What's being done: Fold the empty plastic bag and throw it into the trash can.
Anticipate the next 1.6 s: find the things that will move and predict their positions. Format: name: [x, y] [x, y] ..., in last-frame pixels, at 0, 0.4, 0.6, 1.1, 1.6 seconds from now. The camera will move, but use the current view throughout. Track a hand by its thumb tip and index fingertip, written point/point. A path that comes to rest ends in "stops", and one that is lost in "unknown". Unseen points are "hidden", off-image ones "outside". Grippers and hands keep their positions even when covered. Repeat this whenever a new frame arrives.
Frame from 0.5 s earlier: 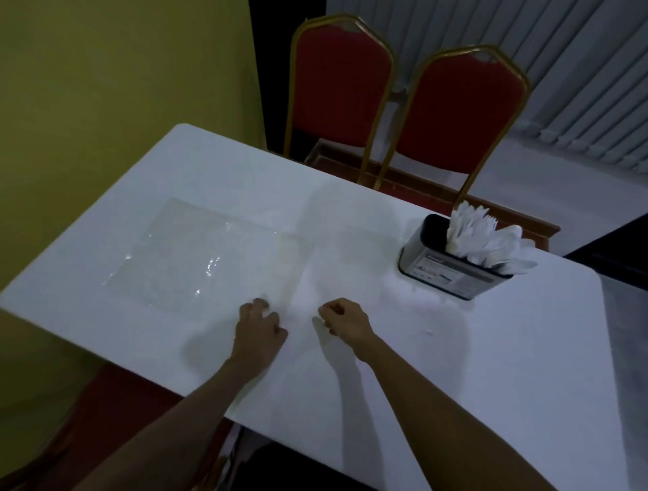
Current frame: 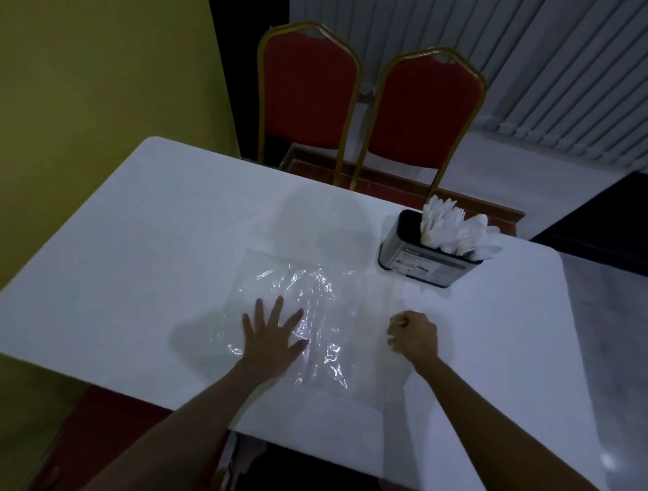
clear plastic bag: [309, 322] [297, 321] [283, 318] [276, 312] [327, 309]
left hand: [308, 343]/[300, 316] [280, 315]/[282, 306] [229, 317]/[226, 313] [251, 320]/[237, 315] [304, 318]/[294, 304]
right hand: [396, 327]/[390, 326] [336, 302]/[342, 303] [285, 295]/[291, 295] [308, 295]/[324, 286] [343, 291]/[363, 293]

